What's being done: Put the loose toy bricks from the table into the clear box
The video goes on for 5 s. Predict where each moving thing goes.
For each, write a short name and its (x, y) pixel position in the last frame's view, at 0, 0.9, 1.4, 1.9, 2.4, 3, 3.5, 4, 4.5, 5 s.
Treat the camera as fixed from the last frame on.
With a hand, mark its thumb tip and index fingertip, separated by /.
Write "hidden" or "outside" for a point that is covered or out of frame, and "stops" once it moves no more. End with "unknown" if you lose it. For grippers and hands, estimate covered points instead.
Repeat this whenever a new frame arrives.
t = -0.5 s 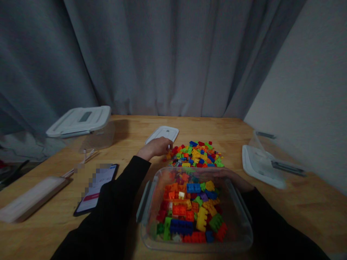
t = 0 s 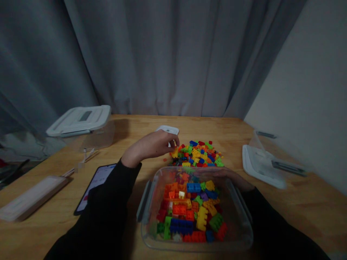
yellow toy brick: (175, 153) (182, 189) stops
left hand: (173, 148)/(177, 148) (188, 177)/(188, 180) (188, 178)/(190, 179) (177, 142)/(178, 142) (170, 150)/(173, 147) (173, 152)/(177, 150) unknown

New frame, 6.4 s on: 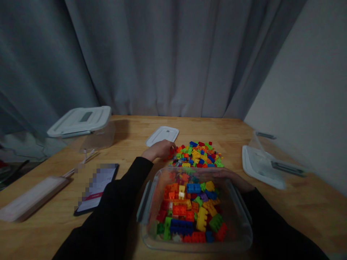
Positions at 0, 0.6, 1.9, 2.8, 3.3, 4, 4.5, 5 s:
red toy brick: (174, 151) (174, 151) (174, 151) (172, 151) (170, 154) (173, 185) (168, 190) (168, 190)
left hand: (168, 153)/(176, 151) (169, 153)/(175, 151) (168, 155)/(175, 152) (169, 150)/(175, 148) (166, 153)/(175, 152) (167, 179)/(180, 181) (174, 176)/(175, 177) (177, 142)/(183, 132)

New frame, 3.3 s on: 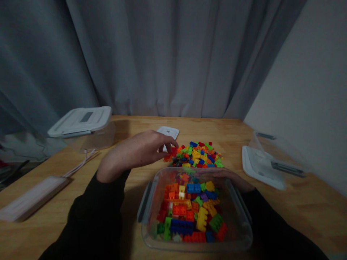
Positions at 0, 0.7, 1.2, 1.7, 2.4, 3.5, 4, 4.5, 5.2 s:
red toy brick: (170, 155) (173, 185) (168, 190) stops
small red toy brick: hidden hidden hidden (178, 151) (178, 151) (172, 157) (170, 160) (167, 160) (166, 153)
left hand: (166, 153)/(175, 152) (167, 179)/(180, 181) (174, 176)/(175, 177) (177, 142)/(183, 132) (181, 151)/(184, 151) unknown

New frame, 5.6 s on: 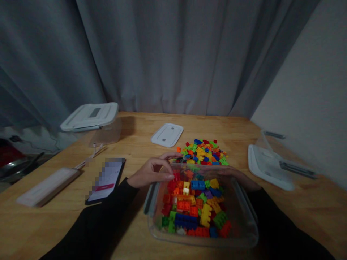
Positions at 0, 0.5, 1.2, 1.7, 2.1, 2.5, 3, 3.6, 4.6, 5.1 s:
small red toy brick: (176, 176) (174, 194) (177, 208) stops
long orange toy brick: (179, 149) (179, 149) (179, 149) (179, 149) (179, 149) (179, 149) (177, 149) (176, 149) (171, 152) (172, 151)
left hand: (174, 178)/(172, 178) (174, 195)/(172, 192) (169, 161)/(179, 153) (171, 158)/(173, 158) (174, 157)/(178, 151) (175, 158)/(180, 153) (175, 158)/(179, 153) (176, 159)/(179, 154) (171, 157)/(172, 156) (171, 158)/(171, 157)

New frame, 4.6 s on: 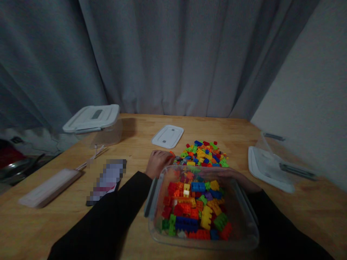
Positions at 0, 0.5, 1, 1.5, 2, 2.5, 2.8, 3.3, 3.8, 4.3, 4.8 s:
long orange toy brick: (172, 154) (173, 153) (173, 153) (172, 152) (173, 150) (179, 170) (179, 177) (177, 186) (176, 194) stops
left hand: (172, 159)/(173, 157) (172, 159)/(171, 159) (172, 159)/(172, 157) (171, 157)/(171, 155) (172, 153)/(167, 151) (175, 173)/(169, 166) (175, 181)/(171, 173) (173, 184)/(173, 173) (169, 187)/(178, 155) (165, 188)/(181, 161) (167, 186)/(181, 167)
right hand: (219, 175)/(204, 172) (219, 174)/(205, 172) (220, 174)/(204, 172) (220, 174)/(204, 172) (219, 174)/(203, 170) (219, 172)/(203, 170) (219, 173)/(203, 172) (218, 173)/(203, 171) (219, 171)/(205, 171) (220, 148)/(217, 148) (216, 159)/(216, 160)

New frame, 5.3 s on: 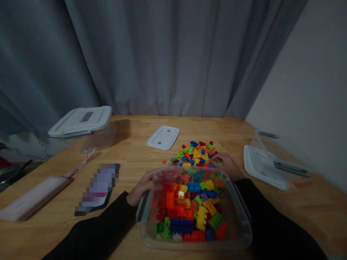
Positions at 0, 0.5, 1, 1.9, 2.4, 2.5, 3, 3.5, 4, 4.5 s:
small orange toy brick: (212, 153) (212, 153) (212, 152) (215, 154) (217, 170) (217, 172) (215, 180) hidden hidden hidden
right hand: (211, 160)/(212, 163) (211, 159)/(212, 162) (211, 157)/(212, 159) (219, 152)/(217, 152) (219, 165)/(219, 168) (218, 167)/(219, 171) (214, 175)/(215, 176) (215, 165)/(215, 166) (223, 152)/(223, 153) (221, 162)/(223, 164)

